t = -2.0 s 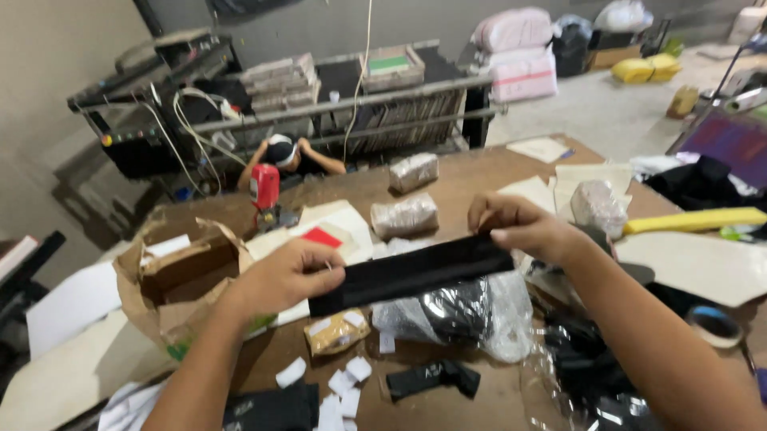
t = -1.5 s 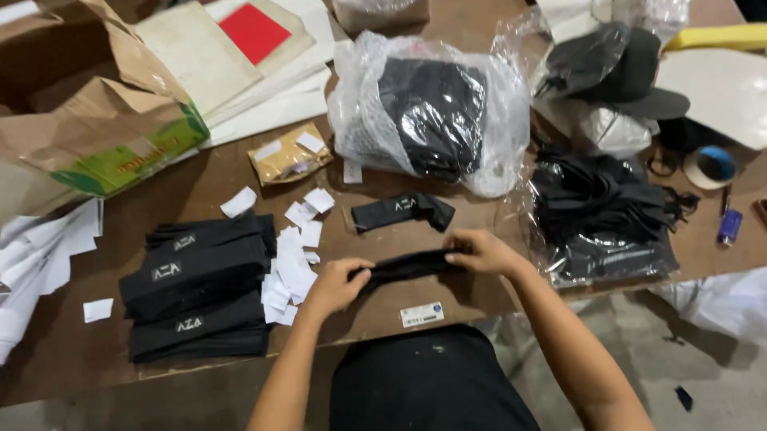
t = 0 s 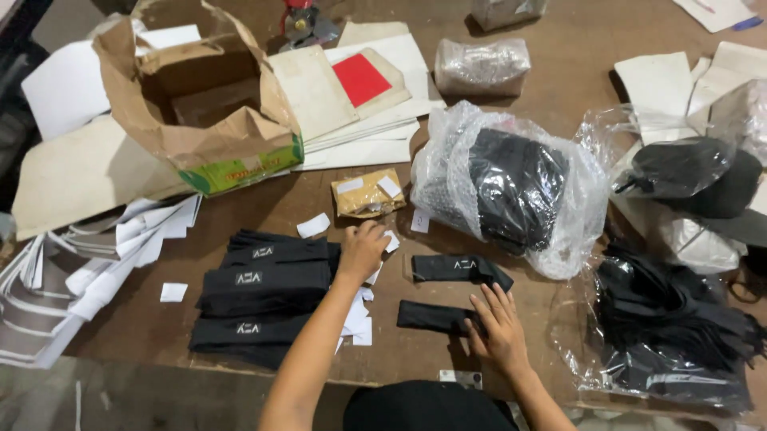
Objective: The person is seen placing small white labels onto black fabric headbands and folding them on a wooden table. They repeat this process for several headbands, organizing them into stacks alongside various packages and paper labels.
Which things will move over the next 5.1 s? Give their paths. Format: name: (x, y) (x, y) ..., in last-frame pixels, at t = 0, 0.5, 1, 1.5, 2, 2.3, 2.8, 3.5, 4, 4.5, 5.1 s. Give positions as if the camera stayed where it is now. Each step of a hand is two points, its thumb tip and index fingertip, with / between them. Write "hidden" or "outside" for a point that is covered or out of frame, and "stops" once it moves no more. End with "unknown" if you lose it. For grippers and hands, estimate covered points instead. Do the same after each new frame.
black fabric headband: (441, 318) (453, 314) (457, 311) (463, 318) stops
small white paper slip: hidden hidden (379, 228) (403, 269) (409, 226) (407, 201) stops
clear label with white logo: hidden hidden hidden hidden hidden hidden (392, 243) (394, 236) (436, 294) (471, 309) (477, 321)
left hand: (376, 245)/(387, 234) (380, 240)/(382, 230) (378, 237)/(377, 221) (389, 271)/(395, 258) (368, 254)/(373, 246) (367, 254)/(372, 244) (373, 268)/(373, 258) (377, 280)/(376, 271) (414, 299)/(423, 292) (460, 312)/(461, 309) (470, 319)/(468, 321)
right hand: (469, 321)/(473, 295) (462, 310)/(465, 289) (456, 314)/(457, 284) (428, 292)/(427, 273) (410, 228)/(409, 219) (393, 243)/(400, 227) (393, 244)/(398, 239) (399, 244)/(401, 237) (434, 293)/(439, 282) (491, 317)/(489, 304) (488, 326)/(493, 322)

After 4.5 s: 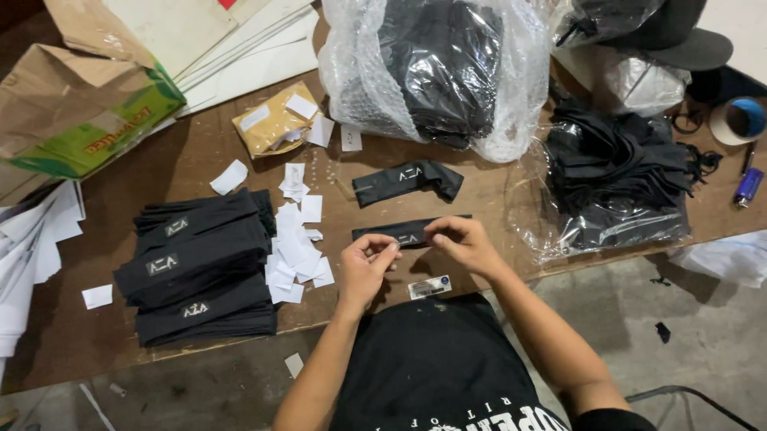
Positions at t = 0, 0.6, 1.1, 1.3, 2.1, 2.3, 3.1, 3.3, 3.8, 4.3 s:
black fabric headband: (407, 233) (407, 233) (415, 228) (413, 228) (412, 229) (411, 230) (417, 224) (418, 224) (344, 282) (189, 308)
clear label with white logo: (407, 239) (418, 244) (417, 214) (416, 211) (414, 213) (414, 215) (421, 212) (419, 216) (329, 292) (151, 318)
left hand: (397, 246)/(398, 242) (409, 249)/(408, 250) (407, 220)/(399, 209) (406, 218)/(396, 205) (406, 218)/(394, 207) (406, 220)/(394, 207) (370, 221)/(351, 207) (374, 226)/(357, 211) (278, 302)/(249, 273) (123, 324)/(63, 310)
right hand: (429, 243)/(426, 230) (429, 250)/(433, 245) (426, 219)/(437, 204) (425, 216)/(438, 199) (424, 217)/(439, 201) (423, 219)/(439, 202) (470, 202)/(487, 186) (463, 211)/(478, 193) (389, 261)/(397, 228) (265, 283)/(261, 258)

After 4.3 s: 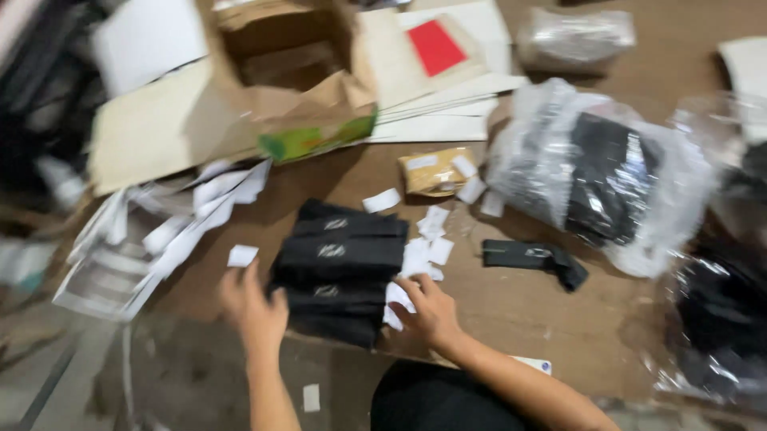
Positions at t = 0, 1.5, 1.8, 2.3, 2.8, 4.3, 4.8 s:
black fabric headband: hidden outside (660, 300) (551, 293) (532, 299) (522, 308) (521, 307)
left hand: (284, 289)/(259, 262) (577, 305)/(583, 283) (598, 286)/(602, 261) (519, 289)/(521, 277) (488, 293)/(484, 290) (488, 296)/(483, 293) (483, 290)/(481, 283)
right hand: (399, 298)/(406, 276) outside outside/(754, 300) (645, 290)/(615, 283) (594, 314)/(596, 302) (571, 317)/(569, 294) (575, 314)/(577, 280)

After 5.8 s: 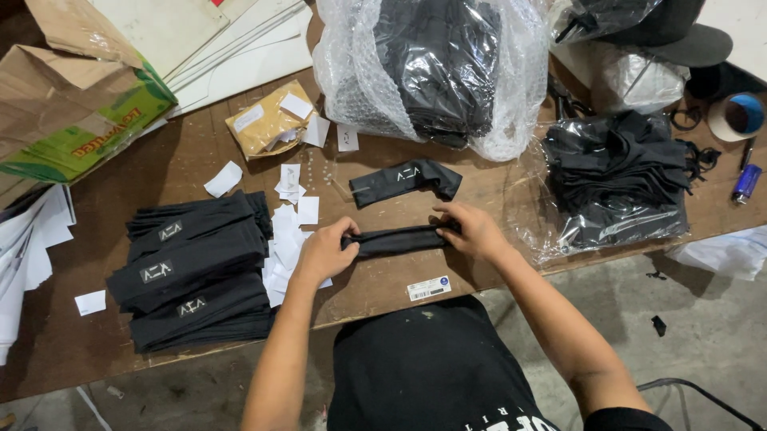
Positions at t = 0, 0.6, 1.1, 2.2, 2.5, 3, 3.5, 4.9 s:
black fabric headband: (400, 241) (400, 241) (403, 239) (387, 254) stops
clear label with white logo: hidden hidden hidden (296, 186) (312, 200) (324, 189) (334, 195) (388, 197)
left hand: (356, 244)/(354, 232) (362, 245)/(351, 237) (391, 260)/(382, 240) (302, 197)/(273, 172) (317, 209)/(293, 182) (300, 217)/(284, 184) (301, 225)/(299, 181) (287, 202)/(287, 194)
right hand: (441, 232)/(436, 207) (441, 230)/(436, 204) (424, 254)/(423, 230) (396, 228)/(397, 203) (331, 191)/(331, 181) (335, 179)/(338, 179) (347, 184)/(348, 186) (391, 207)/(384, 198)

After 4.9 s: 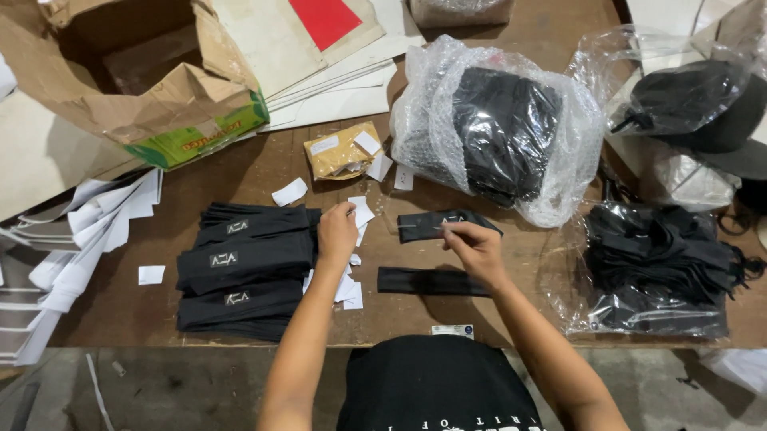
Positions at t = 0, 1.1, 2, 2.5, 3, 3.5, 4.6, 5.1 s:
black fabric headband: (434, 281) (434, 281) (447, 276) (448, 273) (452, 272) (456, 271) (298, 296) (283, 288)
clear label with white logo: (447, 225) (460, 294) (459, 266) (458, 265) (461, 266) (457, 269) (303, 297) hidden
left hand: (353, 212)/(354, 206) (447, 301)/(443, 285) (440, 270)/(432, 245) (440, 271)/(433, 246) (441, 270)/(435, 246) (435, 268)/(425, 248) (283, 305)/(281, 291) (295, 253)/(282, 248)
right hand: (448, 235)/(443, 225) (460, 306)/(467, 292) (457, 271)/(469, 260) (457, 272)/(467, 262) (457, 273)/(471, 262) (461, 275)/(478, 262) (484, 280)/(497, 263) (501, 276)/(514, 262)

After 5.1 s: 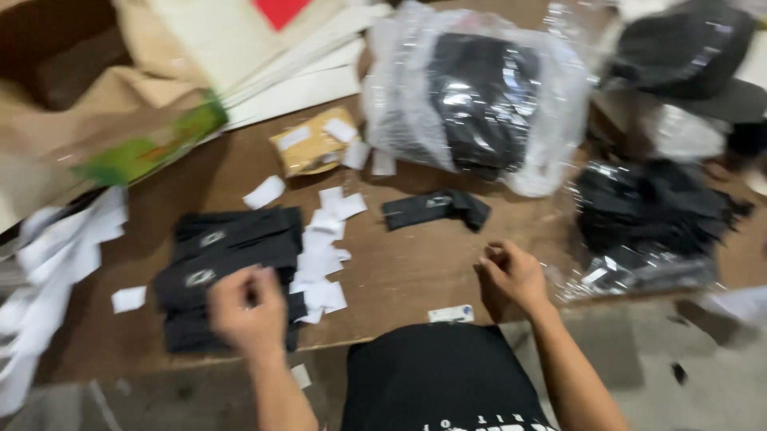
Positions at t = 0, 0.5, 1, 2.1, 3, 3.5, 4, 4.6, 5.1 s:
black fabric headband: hidden hidden (609, 188) (459, 262) (453, 235) (460, 261) (448, 263) (431, 247) (422, 257)
left hand: (268, 269)/(252, 266) (403, 246)/(406, 238) (393, 262)/(398, 253) (440, 265)/(445, 246) (451, 246)/(443, 241) (424, 247)/(427, 255) (439, 275)/(438, 265) (390, 253)/(386, 256) (395, 256)/(389, 250)
right hand: (485, 262)/(496, 246) (593, 230)/(608, 224) (602, 201)/(609, 191) (490, 250)/(475, 250) (494, 242)/(458, 240) (512, 256)/(516, 254) (495, 259)/(475, 254) (487, 229)/(483, 233) (456, 255)/(459, 245)

